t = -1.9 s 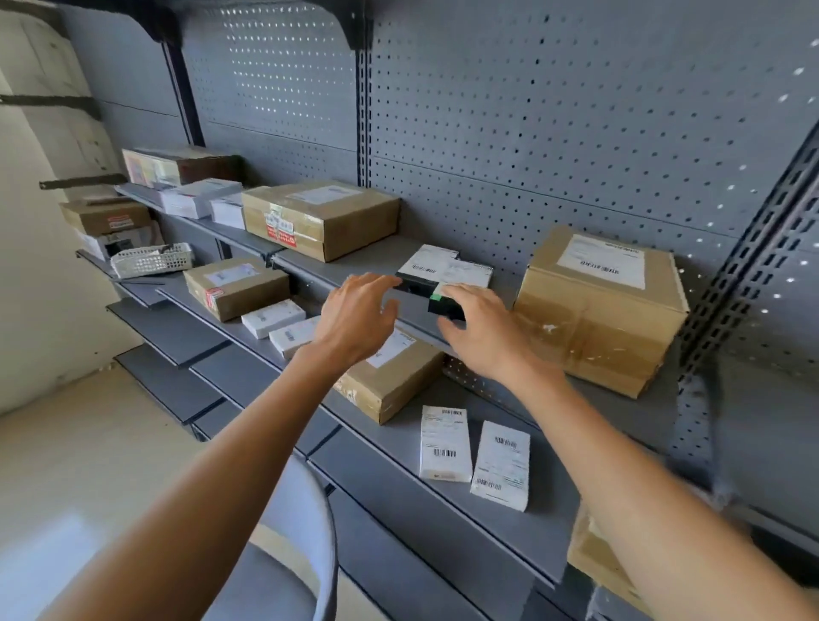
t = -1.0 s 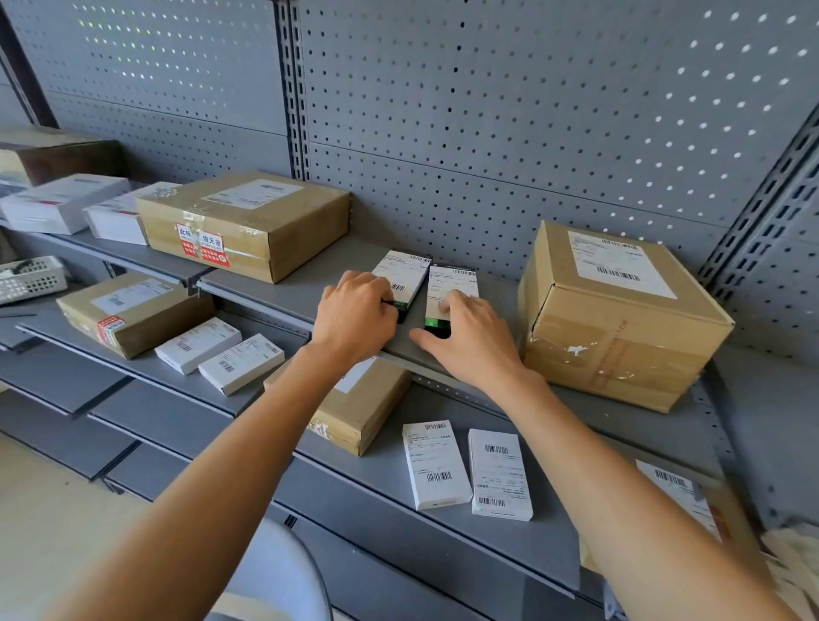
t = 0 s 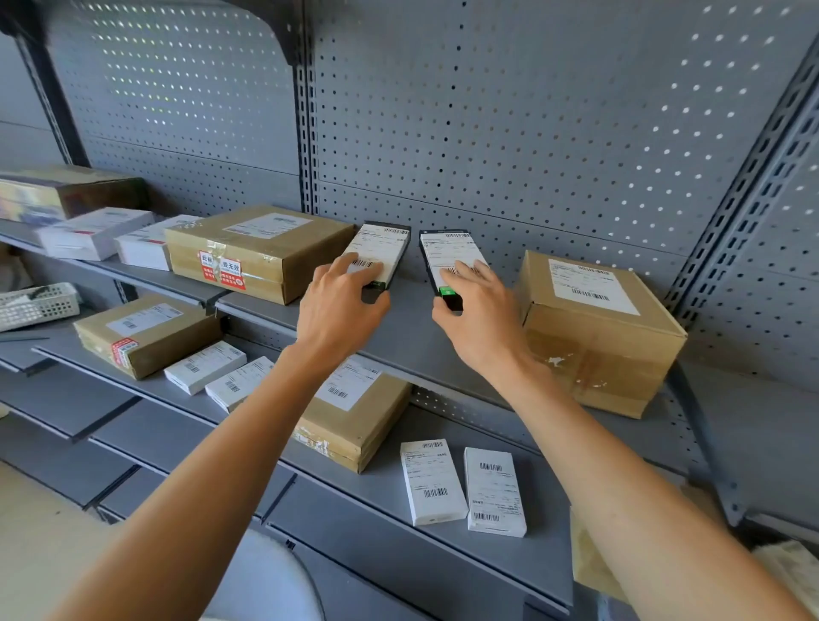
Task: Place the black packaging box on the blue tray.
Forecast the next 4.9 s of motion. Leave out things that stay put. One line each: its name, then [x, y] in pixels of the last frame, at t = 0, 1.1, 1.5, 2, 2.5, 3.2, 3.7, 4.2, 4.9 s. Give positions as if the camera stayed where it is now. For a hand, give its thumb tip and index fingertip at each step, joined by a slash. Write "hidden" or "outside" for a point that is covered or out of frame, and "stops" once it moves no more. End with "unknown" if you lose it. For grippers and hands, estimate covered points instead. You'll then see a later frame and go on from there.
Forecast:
black box with white label: [374, 256] outside outside outside hidden hidden hidden outside outside
black box with white label: [453, 262] outside hidden hidden hidden hidden hidden hidden outside
left hand: [382, 292]/[379, 263] outside outside outside unknown
right hand: [441, 300]/[443, 288] outside unknown

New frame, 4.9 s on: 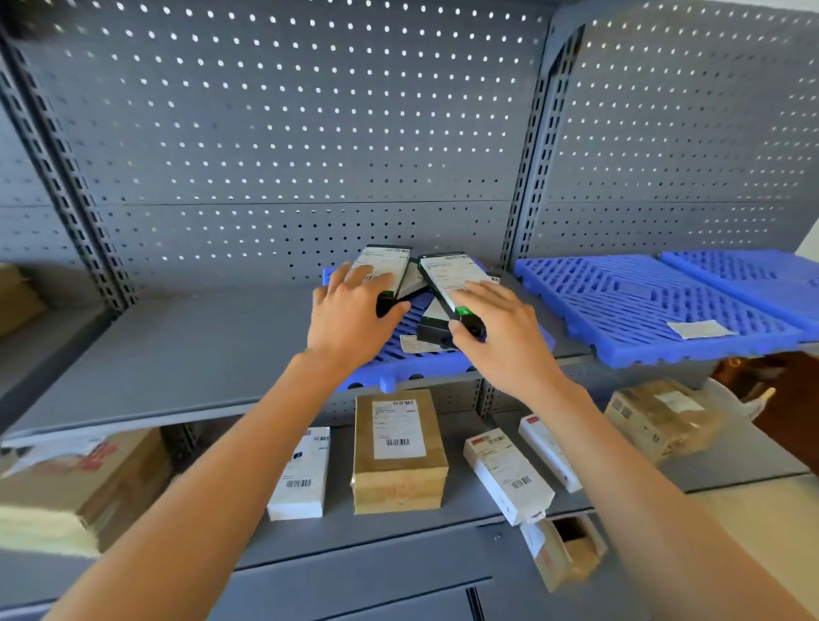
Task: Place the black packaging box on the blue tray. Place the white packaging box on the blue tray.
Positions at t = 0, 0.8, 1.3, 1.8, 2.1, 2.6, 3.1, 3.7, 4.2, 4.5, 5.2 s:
left hand: [403, 302]/[388, 277] [258, 369]/[251, 326] outside unknown
right hand: [456, 321]/[454, 291] [362, 353]/[361, 329] outside outside outside unknown

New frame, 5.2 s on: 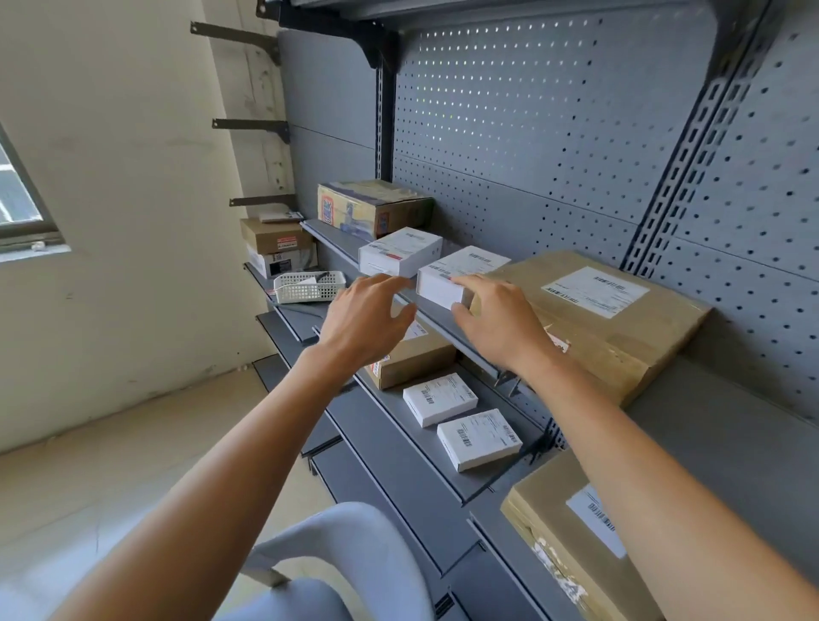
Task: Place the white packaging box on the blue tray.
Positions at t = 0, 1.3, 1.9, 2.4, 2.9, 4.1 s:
thick white box with red mark: [401, 251] [401, 251] [394, 245] [383, 237] [380, 214] hidden
thick white box with barcode label: [458, 274] [458, 274] [452, 264] [433, 260] [456, 233] hidden
left hand: [416, 300]/[410, 276] [403, 254]/[404, 239] [396, 265]/[400, 250] [379, 264]/[385, 246] [376, 250]/[385, 225] unknown
right hand: [457, 305]/[454, 274] [415, 276]/[431, 270] [409, 277]/[434, 269] [398, 282]/[419, 263] [416, 266]/[441, 234] unknown

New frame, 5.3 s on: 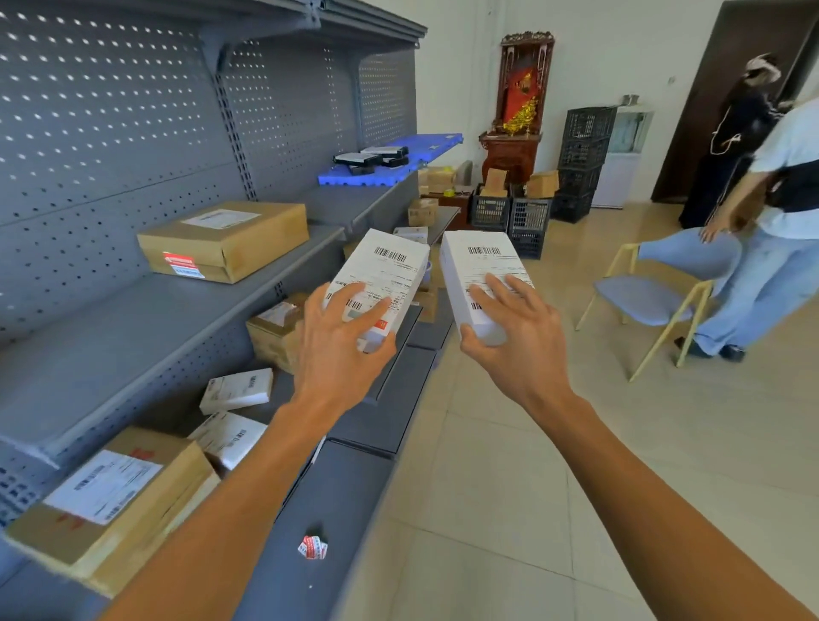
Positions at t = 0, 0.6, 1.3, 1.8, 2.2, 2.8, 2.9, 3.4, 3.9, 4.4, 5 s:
thick white box with red mark: [379, 286] [397, 239] [451, 196] [477, 174] [466, 166] [453, 143] [452, 141] [427, 129] [401, 132] [402, 141] [402, 147]
thick white box with barcode label: [485, 280] [475, 237] [513, 203] [528, 178] [511, 170] [489, 151] [485, 150] [450, 139] [423, 137] [416, 144] [417, 146]
left hand: [388, 337]/[381, 302] [404, 276]/[397, 252] [454, 223]/[451, 206] [480, 197]/[478, 182] [470, 186]/[467, 172] [459, 155]/[454, 148] [458, 153]/[453, 145] [439, 137]/[431, 131] [415, 137]/[406, 131] [415, 142]/[405, 138] [437, 147]/[428, 144]
right hand: [467, 328]/[476, 293] [456, 265]/[464, 243] [497, 219]/[503, 204] [517, 188]/[521, 177] [503, 178]/[506, 169] [486, 154]/[488, 145] [484, 153]/[486, 144] [460, 140]/[457, 134] [437, 136]/[432, 132] [432, 141]/[426, 135] [439, 143]/[433, 140]

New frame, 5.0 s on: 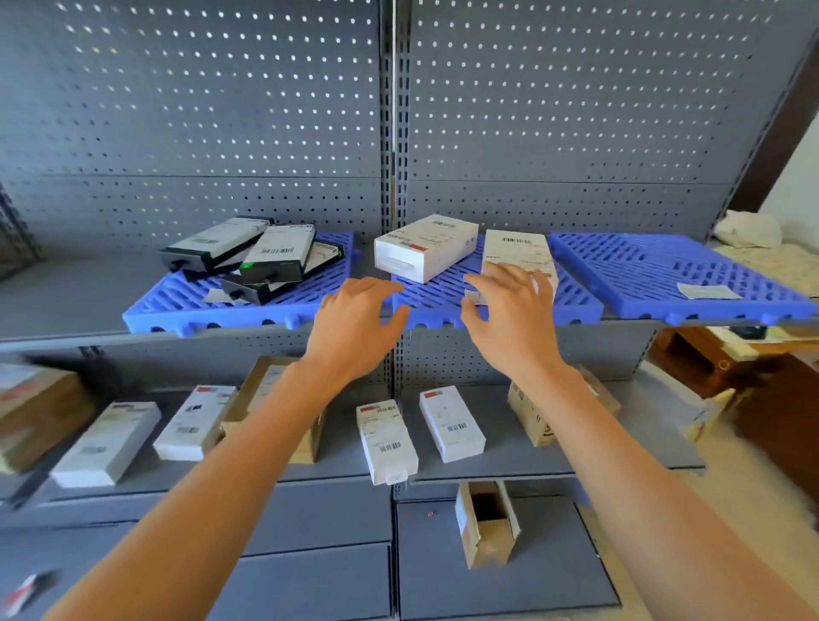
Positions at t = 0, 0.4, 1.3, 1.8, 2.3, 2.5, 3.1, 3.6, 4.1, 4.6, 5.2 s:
slim white box with shipping label: [386, 442] [386, 442] [386, 442] [386, 442] [384, 437] [380, 439] [381, 437] [380, 438] [383, 446] [389, 447] [436, 479]
slim white box with red and grey stripe: [452, 423] [452, 423] [452, 423] [452, 423] [448, 425] [446, 430] [445, 429] [445, 434] [446, 448] [458, 455] [554, 498]
left hand: [404, 308]/[399, 285] [361, 377]/[361, 352] [404, 474]/[401, 452] [416, 466]/[409, 441] [399, 475]/[401, 454] [392, 471]/[395, 462] [405, 471]/[388, 439] [404, 474]/[392, 442] [395, 491]/[392, 455] [391, 501]/[395, 459] [445, 548]/[446, 489]
right hand: [469, 300]/[471, 281] [434, 354]/[437, 331] [474, 472]/[471, 452] [456, 465]/[455, 435] [447, 479]/[442, 453] [446, 474]/[442, 455] [425, 463]/[439, 433] [428, 469]/[439, 442] [431, 486]/[440, 457] [441, 496]/[455, 463] [546, 560]/[556, 509]

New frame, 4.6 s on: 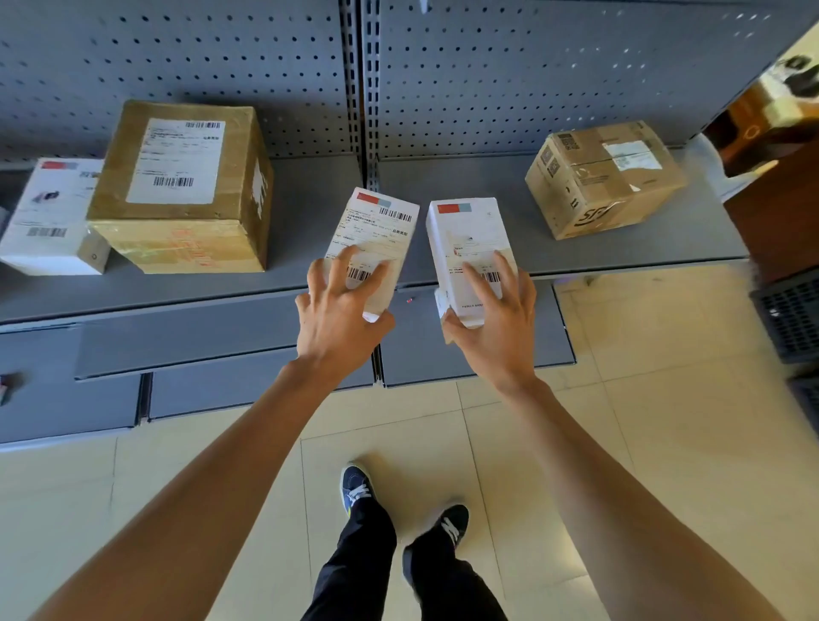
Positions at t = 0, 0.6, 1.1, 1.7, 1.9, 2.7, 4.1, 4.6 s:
slim white box with shipping label: [371, 250] [459, 307] [652, 385] hidden hidden outside outside outside
slim white box with red and grey stripe: [471, 257] [610, 305] outside outside outside outside outside outside
left hand: [380, 319]/[382, 266] [474, 402]/[482, 328] [711, 614]/[702, 428] unknown
right hand: [448, 312]/[467, 269] [620, 413]/[643, 346] outside unknown

